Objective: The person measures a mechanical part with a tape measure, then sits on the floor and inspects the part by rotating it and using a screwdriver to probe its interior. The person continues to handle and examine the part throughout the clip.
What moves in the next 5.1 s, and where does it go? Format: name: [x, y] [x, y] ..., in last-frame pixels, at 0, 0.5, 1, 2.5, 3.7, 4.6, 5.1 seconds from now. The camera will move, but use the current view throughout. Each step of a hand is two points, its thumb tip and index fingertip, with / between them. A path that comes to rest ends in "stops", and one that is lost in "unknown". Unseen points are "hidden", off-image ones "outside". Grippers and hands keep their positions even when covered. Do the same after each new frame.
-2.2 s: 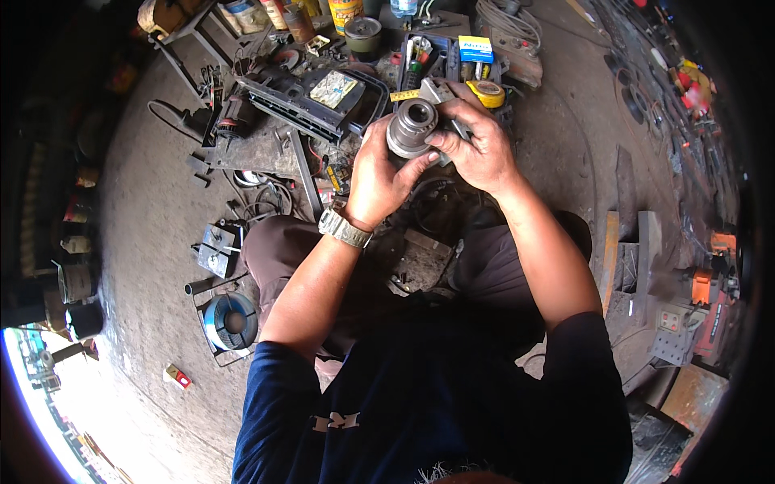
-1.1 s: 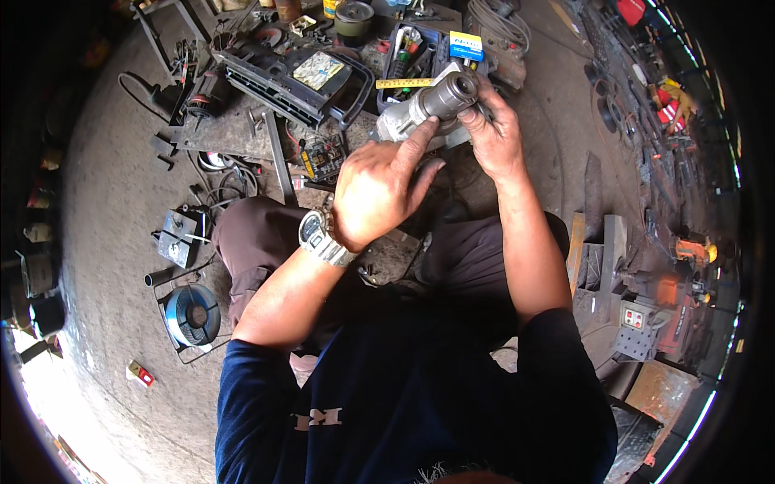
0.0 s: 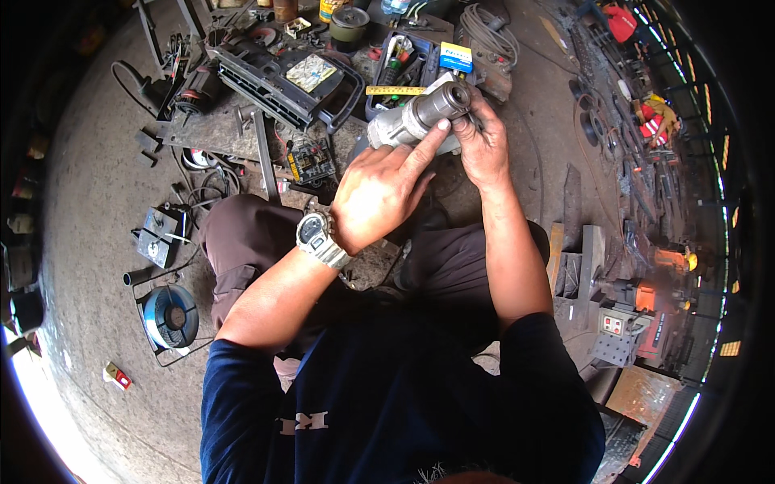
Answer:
silver metal drill housing with cylindrical chuck: [415, 117] [417, 117] [417, 117] [371, 142] [383, 138] [378, 137] [392, 132]
steel vernier caliper: [460, 100] [460, 100] [459, 101] [417, 127] [417, 120] [409, 118] hidden
left hand: [423, 181]/[439, 121] [421, 179]/[438, 121] [424, 184]/[440, 122] [387, 206]/[369, 153] [383, 155]/[378, 127] [402, 145]/[386, 108] [410, 102]/[403, 83]
right hand: [449, 116]/[445, 98] [447, 117]/[445, 100] [447, 118]/[445, 98] [387, 160]/[397, 128] [386, 148]/[396, 121] [381, 151]/[391, 122] [411, 116]/[415, 99]

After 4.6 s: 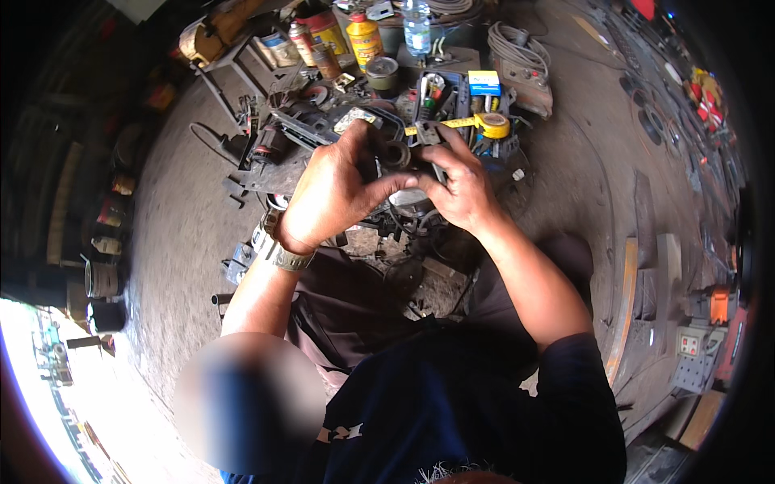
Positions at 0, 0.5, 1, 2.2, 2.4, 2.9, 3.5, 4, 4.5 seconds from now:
silver metal drill housing with cylindrical chuck: [400, 167] [428, 161] [426, 168] hidden hidden [423, 156] [426, 163] stops
steel vernier caliper: [432, 148] hidden hidden hidden hidden [457, 143] [453, 141] stops
left hand: [408, 170]/[391, 144] [429, 133]/[423, 118] [443, 127]/[435, 111] [458, 145]/[449, 133] [435, 145]/[424, 136] [438, 156]/[422, 144] [410, 167]/[417, 143] [411, 169]/[421, 139] [411, 170]/[421, 133]
right hand: [413, 178]/[417, 153] [443, 146]/[446, 129] [441, 138]/[442, 121] [461, 145]/[460, 117] [446, 150]/[444, 127] [436, 163]/[441, 139] [427, 170]/[434, 147] stops

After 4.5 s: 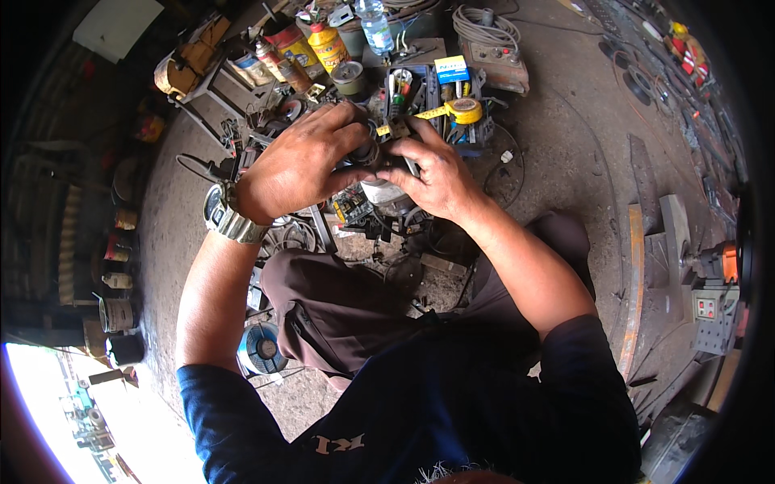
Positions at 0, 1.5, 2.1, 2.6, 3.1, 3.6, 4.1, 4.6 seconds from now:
silver metal drill housing with cylindrical chuck: [378, 169] [378, 176] [378, 183] [371, 170] [368, 172] [376, 176] [380, 150] [386, 191]
left hand: [362, 178]/[364, 140] [354, 152]/[360, 138] [355, 154]/[351, 150] [343, 148]/[340, 131] [376, 172]/[359, 161] [381, 170]/[366, 160] [382, 139]/[380, 119] [358, 123]/[372, 116]
right hand: [384, 176]/[387, 151] [383, 178]/[385, 153] [377, 184]/[379, 156] [383, 177]/[387, 150] [382, 181]/[383, 154] [390, 177]/[387, 150] [396, 164]/[395, 139] [393, 158]/[390, 138]

